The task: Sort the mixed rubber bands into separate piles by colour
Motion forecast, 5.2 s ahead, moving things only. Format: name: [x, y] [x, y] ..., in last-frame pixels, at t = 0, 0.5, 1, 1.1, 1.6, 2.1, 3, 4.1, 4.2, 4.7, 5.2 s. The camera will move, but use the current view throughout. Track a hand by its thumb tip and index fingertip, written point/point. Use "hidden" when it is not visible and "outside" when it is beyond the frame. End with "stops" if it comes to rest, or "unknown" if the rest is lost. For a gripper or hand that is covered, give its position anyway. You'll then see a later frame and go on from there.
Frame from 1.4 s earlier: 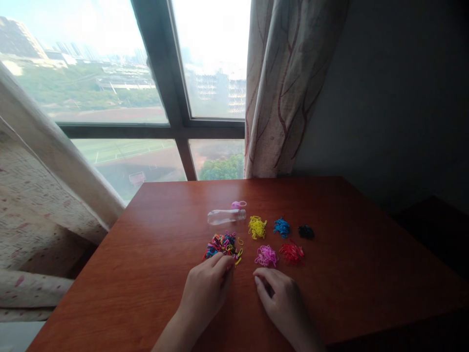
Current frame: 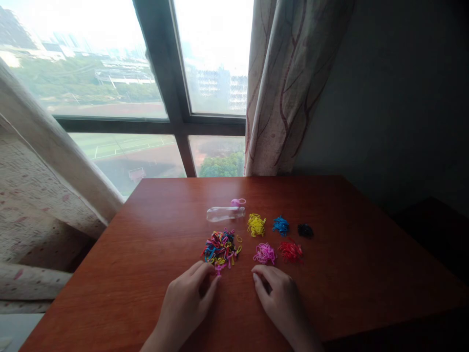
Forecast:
pink rubber band: hidden hidden [229, 263] [229, 263] [229, 263] [229, 262] [267, 249] hidden hidden hidden hidden
left hand: [216, 277]/[215, 278] [213, 276]/[216, 279] [212, 275]/[214, 275] [211, 275]/[214, 275] [223, 271]/[225, 270] [225, 269]/[228, 271] [260, 253]/[262, 256] [211, 280]/[214, 280] [211, 279]/[213, 282] [214, 276]/[214, 278] [215, 278]/[215, 278]
right hand: [259, 275]/[251, 278] [259, 275]/[252, 278] [258, 276]/[252, 277] [259, 276]/[252, 278] [259, 276]/[252, 277] [260, 275]/[252, 276] [262, 280]/[259, 289] [259, 276]/[252, 279] stops

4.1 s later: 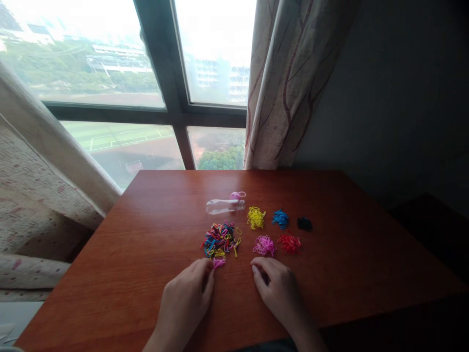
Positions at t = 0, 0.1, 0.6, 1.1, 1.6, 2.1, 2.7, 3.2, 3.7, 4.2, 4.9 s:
pink rubber band: [219, 262] [219, 263] [220, 258] [220, 262] [221, 261] [216, 264] [224, 267] [226, 267] [224, 261] [258, 239] hidden
pink rubber band: hidden hidden hidden hidden hidden hidden [225, 268] [229, 269] [233, 268] [239, 268] [248, 267]
left hand: [210, 271]/[213, 271] [210, 270]/[213, 273] [213, 267]/[213, 269] [215, 268]/[215, 269] [213, 270]/[215, 271] [209, 269]/[209, 275] [219, 270]/[217, 275] [220, 272]/[224, 274] [218, 264]/[220, 265] [253, 237]/[255, 240] [225, 258]/[229, 258]
right hand: [258, 267]/[251, 270] [258, 267]/[251, 270] [258, 268]/[251, 269] [258, 268]/[251, 269] [258, 268]/[251, 270] [258, 268]/[251, 269] [257, 268]/[250, 270] [234, 271]/[227, 269] [237, 268]/[231, 268] [243, 275]/[240, 282] [252, 268]/[248, 267]

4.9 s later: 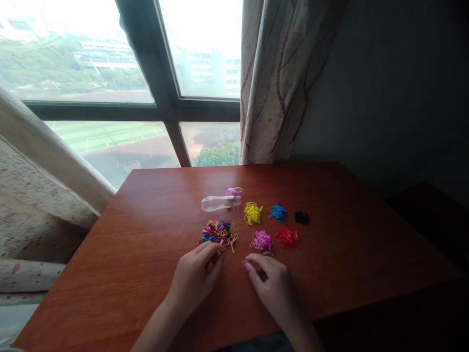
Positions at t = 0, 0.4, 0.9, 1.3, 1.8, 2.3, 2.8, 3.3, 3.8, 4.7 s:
pink rubber band: [245, 263] [265, 251] [266, 249] hidden hidden hidden hidden hidden hidden hidden
yellow rubber band: [232, 247] [232, 247] [232, 247] [232, 247] [232, 247] [232, 249] [250, 223] [248, 223] hidden hidden
left hand: [221, 255]/[225, 255] [206, 266]/[211, 265] [207, 266]/[211, 265] [208, 267]/[213, 267] [209, 266]/[214, 266] [206, 264]/[211, 263] [206, 264]/[212, 264] [207, 265]/[212, 265] [201, 261]/[205, 257] [211, 267]/[213, 268]
right hand: [249, 264]/[245, 263] [269, 252]/[264, 249] [269, 253]/[265, 248] [262, 258]/[257, 256] [237, 259]/[235, 257] [238, 253]/[236, 259] [255, 224]/[255, 230] [253, 226]/[252, 229] [241, 257]/[238, 262] [240, 262]/[236, 270]

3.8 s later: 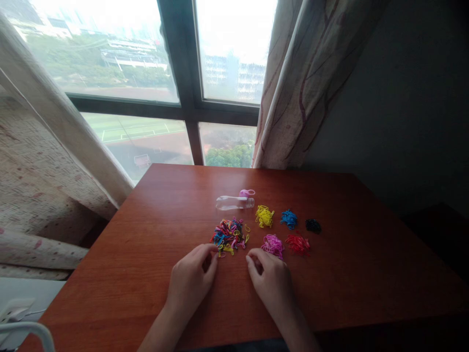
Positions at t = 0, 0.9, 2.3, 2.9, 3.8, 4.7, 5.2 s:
blue rubber band: hidden [229, 258] [232, 259] [293, 222] hidden hidden hidden
yellow rubber band: hidden hidden hidden hidden [228, 252] [262, 211] hidden
left hand: [213, 256]/[217, 253] [223, 263]/[224, 265] [222, 263]/[226, 263] [223, 262]/[226, 263] [226, 258]/[228, 259] [259, 216]/[260, 217] [225, 254]/[226, 254]
right hand: [252, 257]/[248, 262] [250, 262]/[246, 269] [241, 261]/[236, 261] [297, 226]/[295, 225] [272, 260]/[264, 257] [258, 272]/[249, 272] [256, 273]/[249, 273]

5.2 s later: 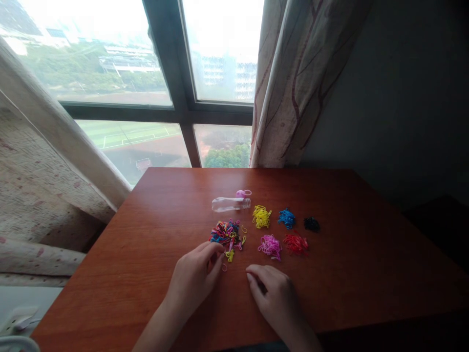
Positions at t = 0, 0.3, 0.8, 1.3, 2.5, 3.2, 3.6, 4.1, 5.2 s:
light pink rubber band: [224, 267] [224, 267] [224, 269] [247, 255] hidden hidden hidden hidden hidden
pale pink rubber bands: hidden hidden hidden hidden hidden [211, 253] [211, 254] [219, 258] [225, 272]
left hand: [220, 257]/[222, 257] [218, 270]/[222, 269] [221, 270]/[220, 274] [240, 255]/[242, 257] [215, 253]/[218, 249] [207, 260]/[208, 256] [207, 262]/[208, 260] [213, 265]/[215, 265] [215, 265]/[219, 267]
right hand: [253, 275]/[245, 276] [253, 275]/[245, 276] [253, 275]/[246, 276] [253, 273]/[246, 276] [253, 272]/[245, 273] [249, 265]/[241, 266] [241, 266]/[239, 265] [239, 261]/[234, 265] [229, 260]/[223, 259]

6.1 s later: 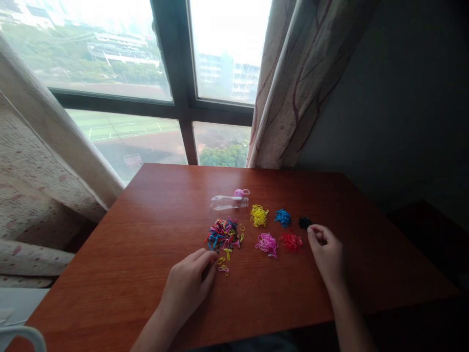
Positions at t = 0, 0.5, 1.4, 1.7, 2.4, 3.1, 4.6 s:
yellow rubber band: [221, 261] [221, 261] [221, 261] [221, 261] [222, 255] [260, 211] hidden
left hand: [214, 263]/[217, 264] [214, 263]/[217, 263] [215, 265]/[219, 266] [216, 263]/[218, 265] [216, 261]/[219, 264] [258, 214]/[259, 215] [218, 270]/[220, 271]
right hand: [310, 229]/[309, 231] [313, 231]/[313, 231] [250, 264]/[244, 266] stops

